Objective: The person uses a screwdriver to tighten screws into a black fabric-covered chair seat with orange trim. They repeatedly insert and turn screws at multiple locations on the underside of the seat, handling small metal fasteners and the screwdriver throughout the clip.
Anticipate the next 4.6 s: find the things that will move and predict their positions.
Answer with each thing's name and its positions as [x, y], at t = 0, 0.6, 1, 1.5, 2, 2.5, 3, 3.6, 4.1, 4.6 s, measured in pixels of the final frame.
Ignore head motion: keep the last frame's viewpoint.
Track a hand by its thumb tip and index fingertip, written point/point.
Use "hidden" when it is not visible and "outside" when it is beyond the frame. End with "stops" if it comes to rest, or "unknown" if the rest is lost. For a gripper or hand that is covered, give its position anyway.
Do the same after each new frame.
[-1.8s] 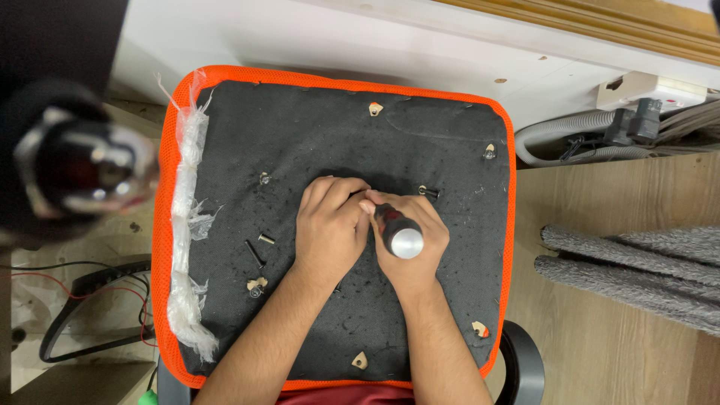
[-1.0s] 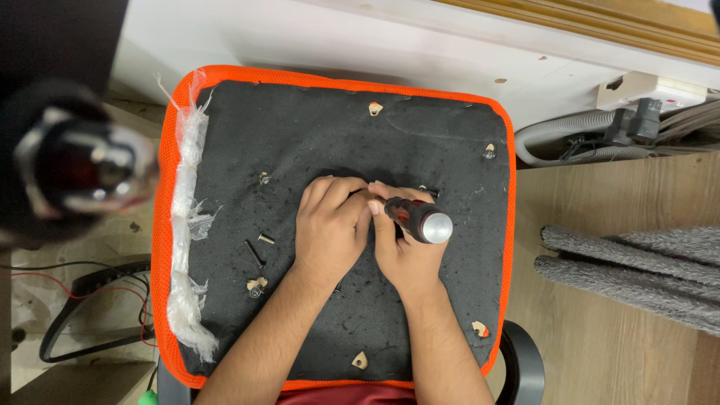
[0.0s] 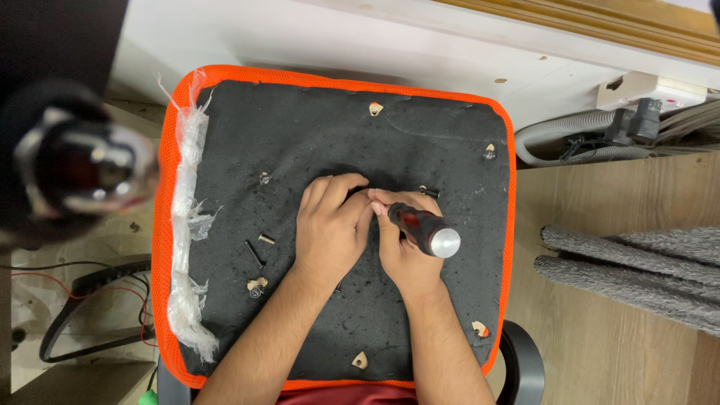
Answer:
red and black screwdriver: [414, 224] [403, 209] [414, 212] [419, 216] [419, 227] [422, 221] [399, 234] [434, 209] [416, 220] [433, 210]

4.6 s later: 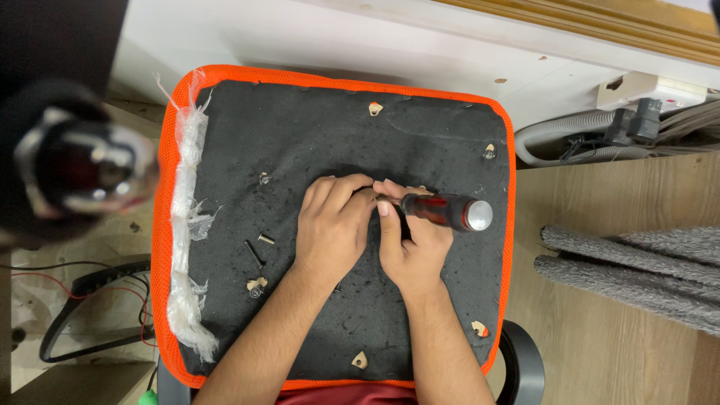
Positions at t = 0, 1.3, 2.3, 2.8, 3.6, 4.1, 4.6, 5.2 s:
red and black screwdriver: [433, 209] [427, 219] [381, 170] [390, 177] [377, 175] [376, 172] [372, 175] [369, 175]
left hand: [374, 200]/[374, 190] [375, 199]/[372, 192] [376, 200]/[373, 194] [374, 199]/[372, 195] [373, 198]/[371, 196] [374, 199]/[372, 197] [372, 199]/[371, 197] [371, 199]/[368, 203]
right hand: [380, 201]/[382, 190] [385, 200]/[384, 194] [394, 209]/[393, 209] [396, 220]/[396, 216] [384, 213]/[389, 214] [383, 214]/[388, 212] [380, 217]/[385, 218] [377, 219]/[382, 219]

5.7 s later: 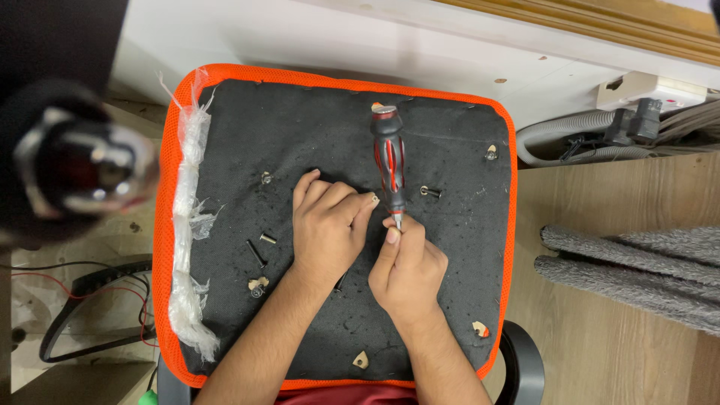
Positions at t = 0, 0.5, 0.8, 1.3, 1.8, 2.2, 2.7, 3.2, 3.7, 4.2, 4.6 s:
red and black screwdriver: [393, 180] [376, 177] [369, 179] [395, 174] [378, 175] [376, 177] [399, 232] [439, 288] [424, 261] [415, 226] [408, 256]
right hand: [392, 225]/[392, 217] [382, 218]/[385, 220] [376, 221]/[383, 219] [398, 219]/[398, 212] [386, 218]/[390, 218] [381, 218]/[387, 219] [392, 216]/[387, 206] [389, 230]/[388, 220] [382, 218]/[384, 209] [383, 207]/[382, 197] [374, 218]/[372, 211]

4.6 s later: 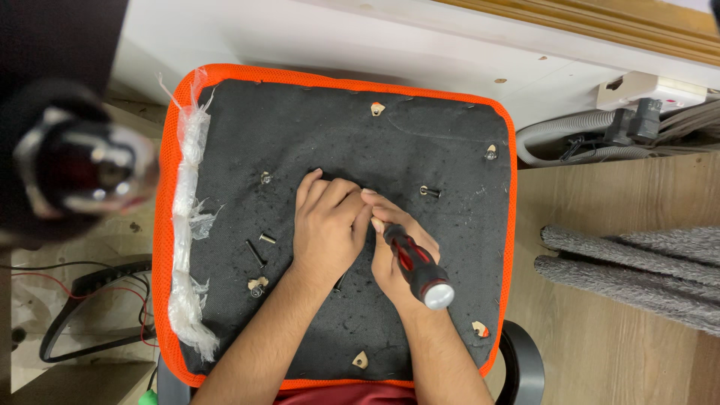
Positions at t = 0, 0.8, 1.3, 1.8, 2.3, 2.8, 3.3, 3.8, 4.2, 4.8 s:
red and black screwdriver: [408, 255] [378, 228] [378, 234] [413, 238] [418, 236] [422, 222] [410, 234] [386, 228] [390, 228] [402, 226]
right hand: [374, 218]/[373, 211] [364, 205]/[372, 193] [358, 203]/[366, 192] [374, 207]/[376, 200] [373, 208]/[379, 201] [373, 200]/[389, 197] [366, 203]/[383, 202] [373, 209]/[374, 194] [369, 209]/[370, 198] [373, 206]/[374, 202]

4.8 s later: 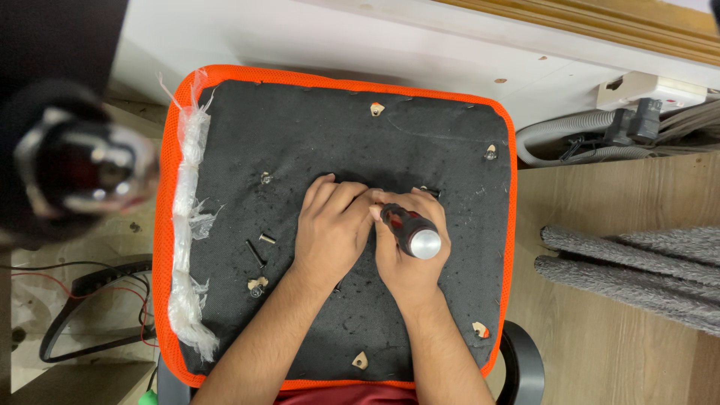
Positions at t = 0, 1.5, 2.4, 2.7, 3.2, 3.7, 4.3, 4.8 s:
red and black screwdriver: [404, 226] [394, 241] [396, 230] [391, 245] [404, 237] [402, 238] [403, 237] [396, 241]

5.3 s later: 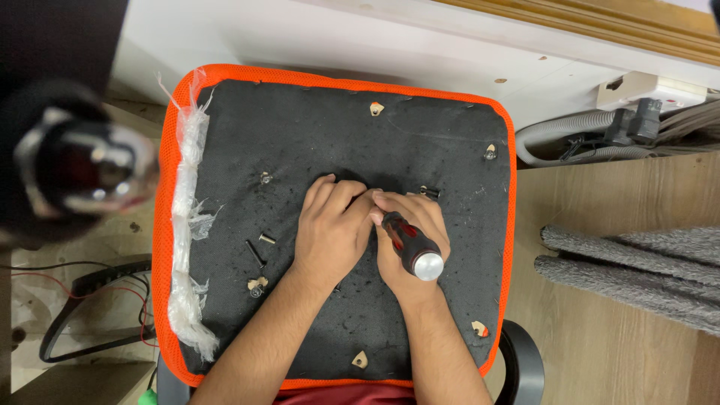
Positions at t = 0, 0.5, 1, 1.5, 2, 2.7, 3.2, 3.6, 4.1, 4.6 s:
red and black screwdriver: [406, 240] [386, 254] [421, 248] [448, 245] [424, 236] [426, 243] [416, 248] [425, 235] [425, 235] [420, 240]
left hand: [376, 205]/[375, 193] [369, 206]/[371, 190] [374, 209]/[377, 201] [393, 209]/[397, 202] [386, 209]/[389, 200] [378, 211]/[377, 205] [379, 209]/[377, 207] [380, 205]/[383, 197] [379, 207]/[381, 205] [385, 209]/[387, 203]
right hand: [371, 211]/[378, 202] [364, 217]/[369, 204] [369, 211]/[385, 209] [390, 210]/[406, 212] [387, 211]/[394, 202] [381, 212]/[377, 203] [370, 215]/[382, 213] [384, 211]/[387, 202] [376, 209]/[390, 201] [378, 215]/[387, 202]

